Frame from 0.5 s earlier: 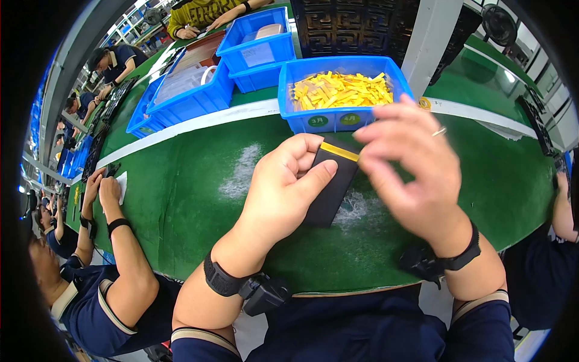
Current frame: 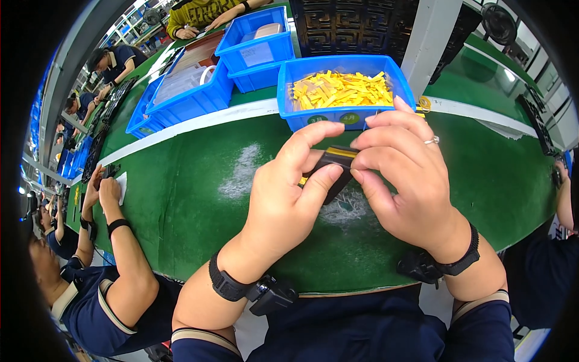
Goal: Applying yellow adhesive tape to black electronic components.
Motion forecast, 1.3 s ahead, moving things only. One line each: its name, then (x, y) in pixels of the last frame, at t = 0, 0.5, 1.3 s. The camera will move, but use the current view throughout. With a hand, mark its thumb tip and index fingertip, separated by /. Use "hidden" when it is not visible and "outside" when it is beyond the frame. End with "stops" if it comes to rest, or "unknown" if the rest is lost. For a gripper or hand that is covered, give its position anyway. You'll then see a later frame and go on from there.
right hand: (363, 170)/(366, 166) (367, 156)/(366, 146) (355, 168)/(357, 164)

